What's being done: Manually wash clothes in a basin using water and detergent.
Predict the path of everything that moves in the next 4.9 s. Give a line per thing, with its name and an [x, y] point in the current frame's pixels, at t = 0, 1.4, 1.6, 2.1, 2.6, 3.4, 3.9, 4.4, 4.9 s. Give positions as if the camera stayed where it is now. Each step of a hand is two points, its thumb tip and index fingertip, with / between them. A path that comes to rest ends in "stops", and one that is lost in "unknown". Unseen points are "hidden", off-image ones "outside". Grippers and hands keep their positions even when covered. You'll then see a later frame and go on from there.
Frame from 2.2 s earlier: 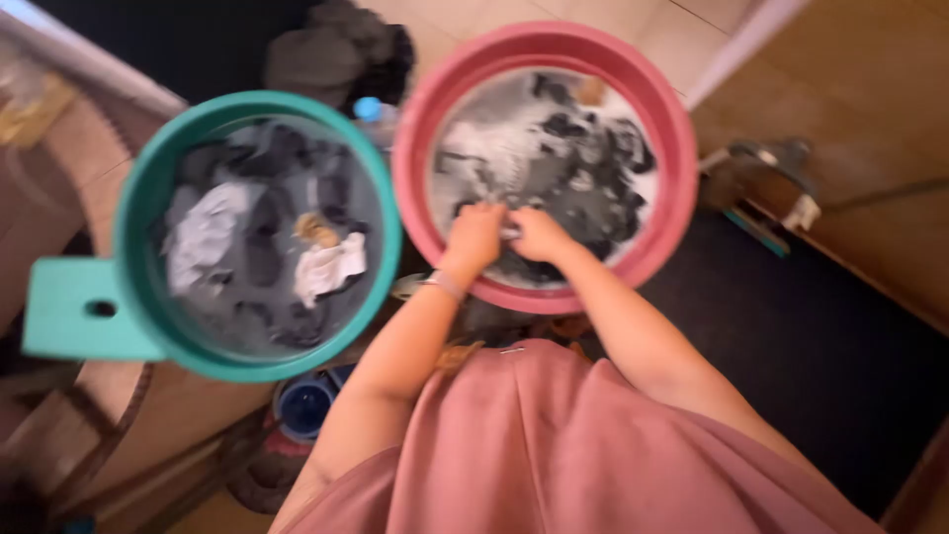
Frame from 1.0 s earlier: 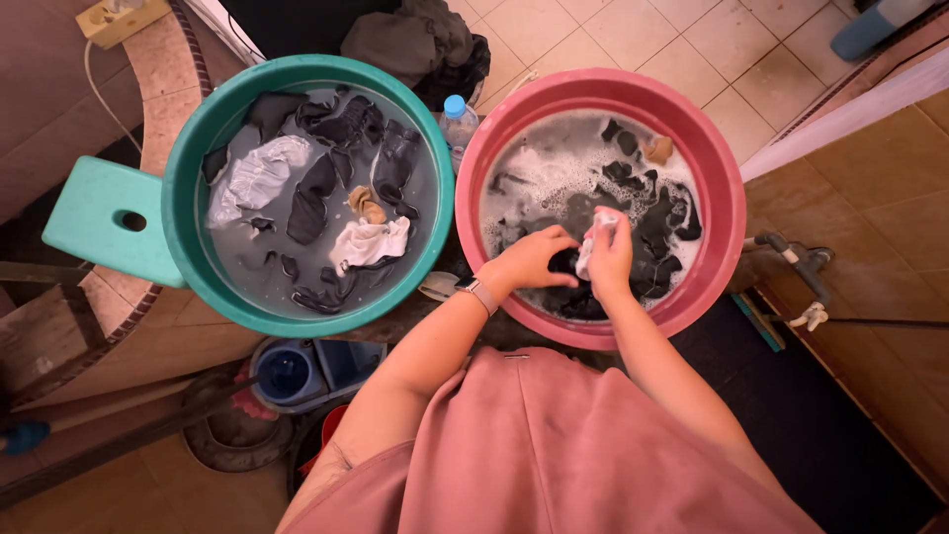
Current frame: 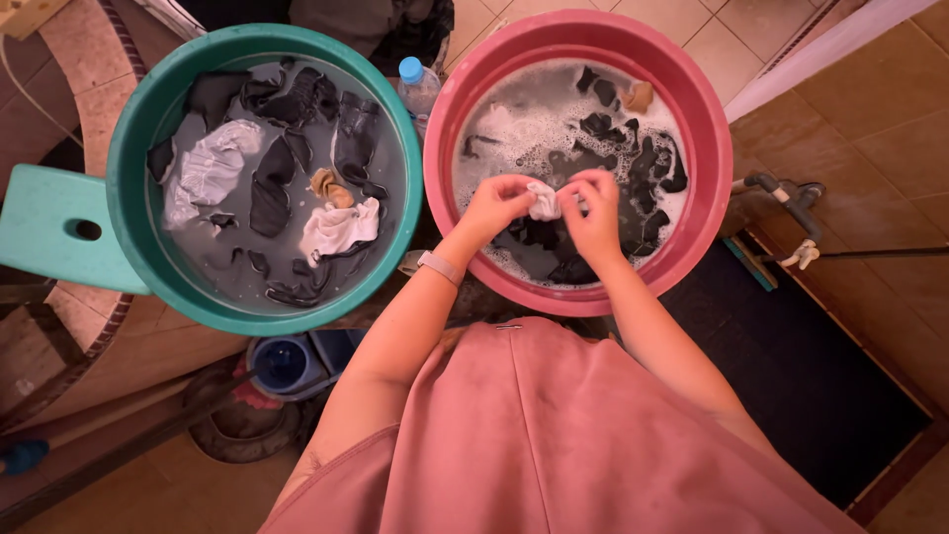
small white sock: [544, 202] [561, 206] [546, 244] [545, 219] [542, 216] [534, 231] [533, 243] [543, 253] [542, 233]
left hand: [534, 197]/[543, 183] [542, 181]/[541, 185] [540, 225]/[539, 221] [549, 185]/[556, 194] [548, 185]/[558, 210] [547, 181]/[557, 205] [537, 205]/[545, 221] [539, 212]/[532, 220] [541, 188]/[545, 205]
right hand: [565, 189]/[567, 192] [578, 177]/[572, 176] [545, 215]/[557, 213] [564, 176]/[546, 194] [564, 169]/[554, 196] [552, 175]/[557, 203] [546, 193]/[551, 222] [543, 217]/[549, 230] [558, 170]/[550, 196]

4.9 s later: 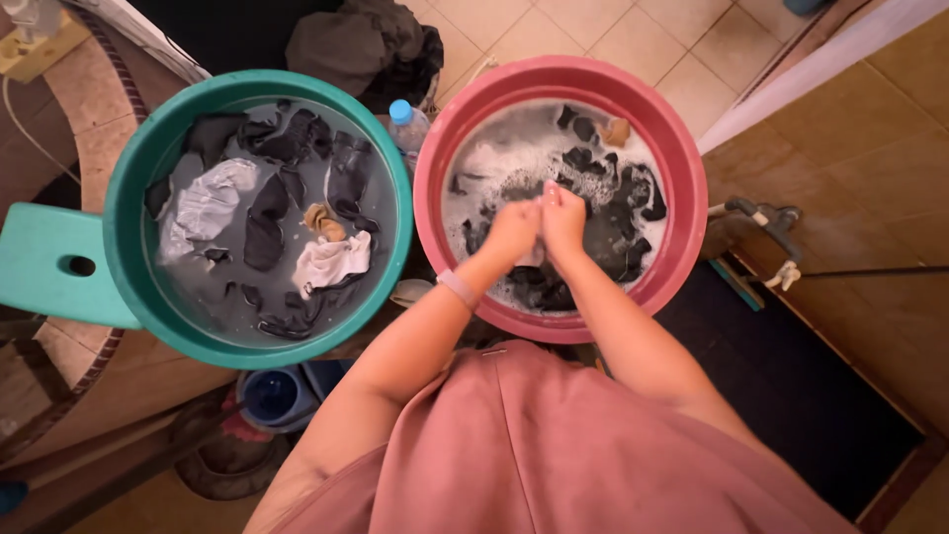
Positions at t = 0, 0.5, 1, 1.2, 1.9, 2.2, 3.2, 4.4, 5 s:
small white sock: [535, 246] [526, 261] [518, 262] [528, 257] [518, 262] [519, 253] [553, 220] [546, 218] [543, 251]
left hand: [534, 202]/[539, 218] [533, 203]/[535, 225] [528, 197]/[529, 217] [529, 208]/[528, 227] [537, 202]/[543, 216] [542, 193]/[555, 207] [567, 190]/[562, 208] [541, 188]/[532, 195] [549, 209]/[548, 221]
right hand: [551, 184]/[543, 210] [547, 191]/[542, 222] [541, 195]/[528, 219] [545, 199]/[545, 223] [544, 199]/[535, 208] [544, 195]/[539, 215] [586, 171]/[576, 198] [563, 189]/[569, 200] [560, 193]/[545, 217]

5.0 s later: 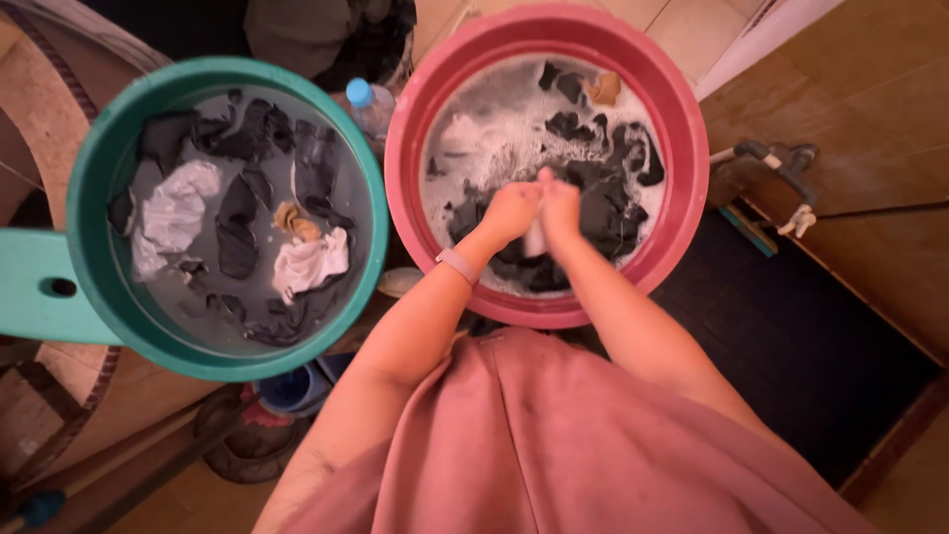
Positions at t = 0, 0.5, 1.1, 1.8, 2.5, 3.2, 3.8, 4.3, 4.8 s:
small white sock: [535, 231] [546, 209] [538, 188] [539, 205] [531, 187] [536, 197] [528, 223] [532, 228] [535, 226]
left hand: [537, 187]/[537, 199] [550, 188]/[547, 204] [529, 177]/[528, 182] [539, 158]/[548, 181] [523, 181]/[524, 180] [540, 174]/[539, 192] [547, 163]/[548, 179] [550, 168]/[556, 193] [543, 173]/[545, 196]
right hand: [547, 169]/[535, 195] [571, 154]/[566, 187] [557, 166]/[549, 169] [559, 155]/[550, 178] [564, 168]/[562, 174] [550, 162]/[543, 192] [557, 158]/[549, 183] [569, 159]/[557, 190] [569, 160]/[559, 186]

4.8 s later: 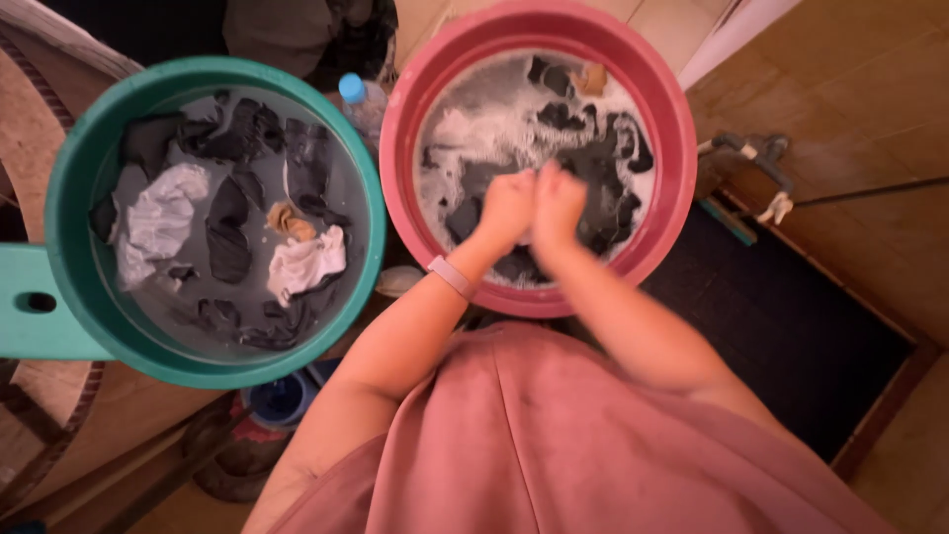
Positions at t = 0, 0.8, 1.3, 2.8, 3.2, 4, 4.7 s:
small white sock: [528, 227] [543, 191] [524, 210] [536, 233] [523, 237] [527, 206] [522, 238]
left hand: [532, 174]/[536, 196] [522, 171]/[521, 176] [510, 208]/[502, 213] [541, 178]/[546, 198] [531, 178]/[537, 193] [519, 200]/[516, 202] [524, 189]/[526, 210]
right hand: [558, 159]/[549, 186] [573, 162]/[562, 157] [527, 214]/[535, 205] [560, 165]/[551, 195] [536, 177]/[534, 200] [528, 196]/[532, 201] [532, 178]/[524, 207]

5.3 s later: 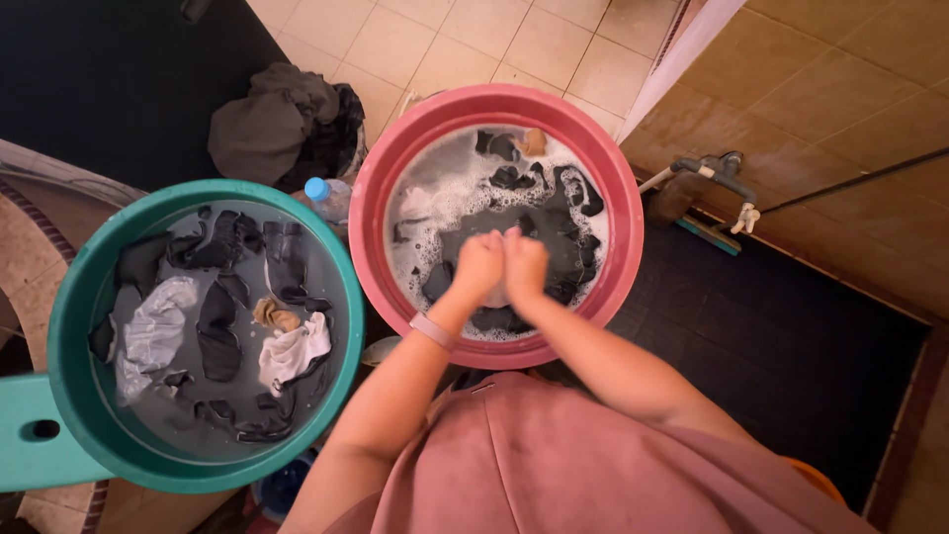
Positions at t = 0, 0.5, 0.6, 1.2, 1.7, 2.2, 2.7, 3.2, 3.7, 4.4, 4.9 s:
small white sock: [498, 289] [516, 262] [516, 245] [503, 279] [512, 236] [497, 218] [497, 230] [500, 262] [525, 186] [503, 214] [541, 221]
left hand: [495, 231]/[500, 249] [512, 241]/[521, 260] [504, 229]/[514, 243] [485, 270]/[483, 266] [489, 221]/[495, 225] [460, 182]/[470, 192] [459, 203]/[464, 208] [494, 238]/[486, 241] [488, 230]/[485, 228] [458, 217]/[474, 219] [499, 249]/[497, 246]
right hand: [516, 228]/[509, 257] [528, 210]/[521, 234] [536, 195]/[526, 224] [503, 253]/[510, 258] [519, 214]/[510, 205] [517, 191]/[515, 203] [525, 206]/[521, 209] [498, 242]/[494, 249] [580, 137]/[580, 138] [517, 189]/[503, 185] [527, 198]/[515, 194]

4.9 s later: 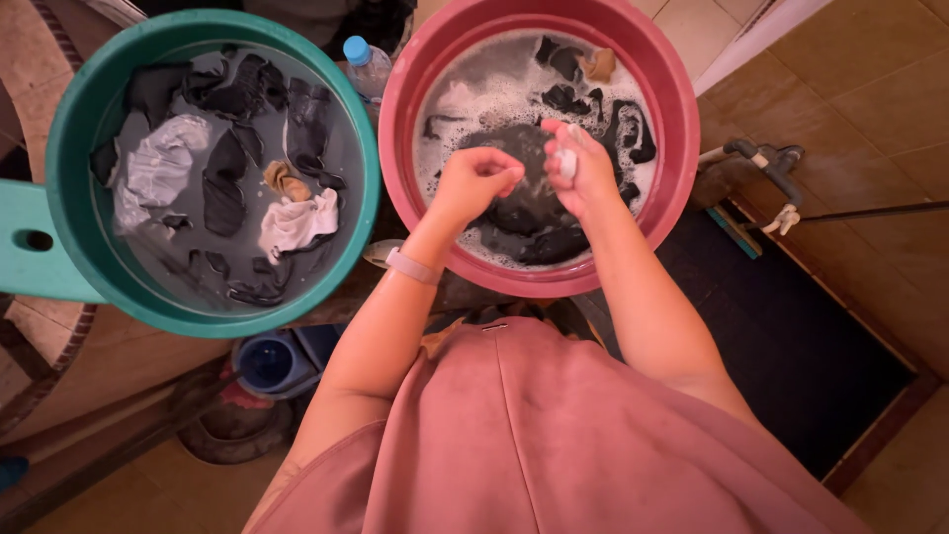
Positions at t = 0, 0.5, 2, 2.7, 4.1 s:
small white sock: [568, 159] [580, 156] [501, 145] [295, 208] hidden
left hand: [519, 175]/[517, 171] [566, 178]/[563, 169] [391, 160]/[466, 128] [232, 230]/[229, 225] [194, 291]/[179, 271]
right hand: [560, 130]/[549, 123] [597, 114]/[580, 128] [483, 121]/[492, 155] [322, 162]/[319, 163] [273, 259]/[260, 244]

